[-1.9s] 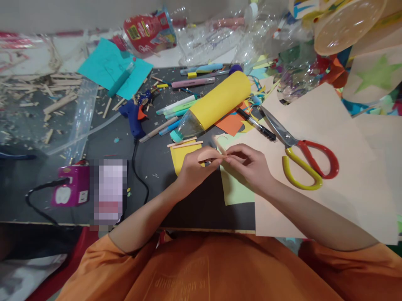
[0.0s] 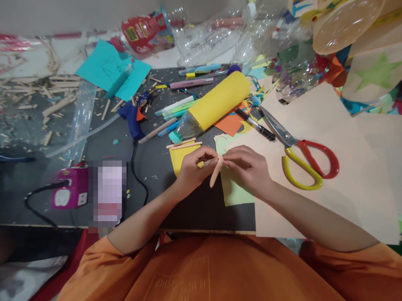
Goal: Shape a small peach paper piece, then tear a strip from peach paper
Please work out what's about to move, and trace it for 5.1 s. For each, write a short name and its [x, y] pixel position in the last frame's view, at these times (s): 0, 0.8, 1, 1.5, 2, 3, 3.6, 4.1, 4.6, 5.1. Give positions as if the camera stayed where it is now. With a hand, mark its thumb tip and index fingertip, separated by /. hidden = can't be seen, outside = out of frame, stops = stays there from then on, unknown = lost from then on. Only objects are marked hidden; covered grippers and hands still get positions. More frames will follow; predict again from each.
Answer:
small peach paper cutout: [217, 170] [218, 158] [220, 158] [222, 161] [222, 153] [221, 154] [212, 149] [210, 152] [210, 165] [213, 162]
left hand: [222, 159]/[217, 162] [220, 161]/[218, 155] [221, 158]/[211, 148] [227, 162]/[217, 163] [220, 155]/[212, 161] [219, 157]/[220, 158] [209, 151]/[215, 154] [205, 151]/[207, 154] [212, 160]/[215, 163] [203, 151]/[213, 150]
right hand: [222, 162]/[221, 164] [221, 161]/[222, 164] [220, 164]/[231, 172] [223, 161]/[228, 166] [224, 160]/[228, 159] [223, 158]/[224, 158] [225, 156]/[219, 154] [216, 173]/[221, 176] [223, 166]/[221, 169] [223, 161]/[218, 165]

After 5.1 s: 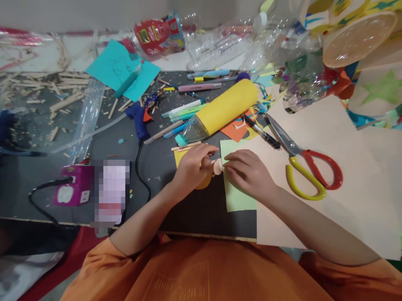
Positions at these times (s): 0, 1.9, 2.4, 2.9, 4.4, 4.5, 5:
small peach paper cutout: [217, 166] [222, 166] [200, 156] [212, 158] [188, 151] stops
plastic bottle wrapped in yellow paper: [222, 110] [245, 152] [246, 121] hidden [222, 103] stops
left hand: [208, 155]/[218, 154] [215, 182]/[222, 175] [196, 178]/[201, 165] [206, 176]/[212, 168] [201, 173]/[216, 164] [215, 177]/[224, 171] [237, 183]/[251, 165]
right hand: [228, 166]/[223, 170] [246, 157]/[259, 123] [253, 126]/[261, 98] unknown

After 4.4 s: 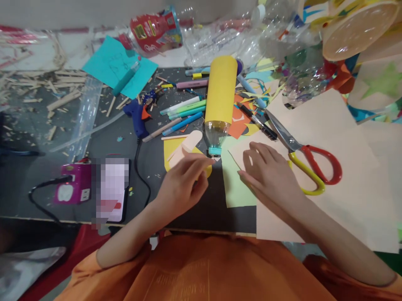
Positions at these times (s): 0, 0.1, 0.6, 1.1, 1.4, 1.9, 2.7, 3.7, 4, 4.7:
scissors with red and yellow handles: [297, 150] [297, 150] [297, 150] [285, 147] [304, 142] [320, 151] stops
large peach paper sheet: [311, 161] [311, 162] [307, 166] [288, 174] [273, 179] [229, 188] [249, 199] [248, 199] [251, 196] [246, 191]
left hand: [200, 170]/[214, 161] [214, 174]/[223, 168] [236, 179]/[250, 161] [245, 179]/[248, 170] [216, 170]/[223, 161] [179, 167]/[182, 156] [202, 174]/[209, 162] [210, 171]/[219, 156] [221, 180]/[225, 156] [209, 165]/[218, 152]
right hand: [241, 169]/[242, 161] [249, 167]/[247, 169] [245, 165]/[248, 176] [277, 146]/[279, 143] [300, 143]/[297, 144] [277, 163]/[267, 151] [266, 157]/[260, 162] [234, 146]/[236, 148] [233, 147]/[237, 149] [229, 149]/[248, 151]

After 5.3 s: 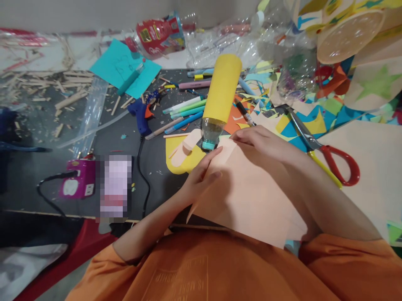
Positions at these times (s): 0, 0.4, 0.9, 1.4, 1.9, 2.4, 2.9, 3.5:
large peach paper sheet: [248, 191] [249, 192] [251, 197] stops
left hand: [222, 173]/[222, 148] [215, 169]/[225, 150] [218, 162]/[217, 144] [214, 156]/[218, 152] [212, 154]/[215, 153] stops
right hand: [231, 134]/[243, 148] [225, 149]/[238, 150] [221, 151]/[232, 157] [220, 157]/[227, 161] [221, 156]/[226, 160] [219, 156]/[225, 161] [219, 156]/[231, 161] [223, 149]/[229, 155]

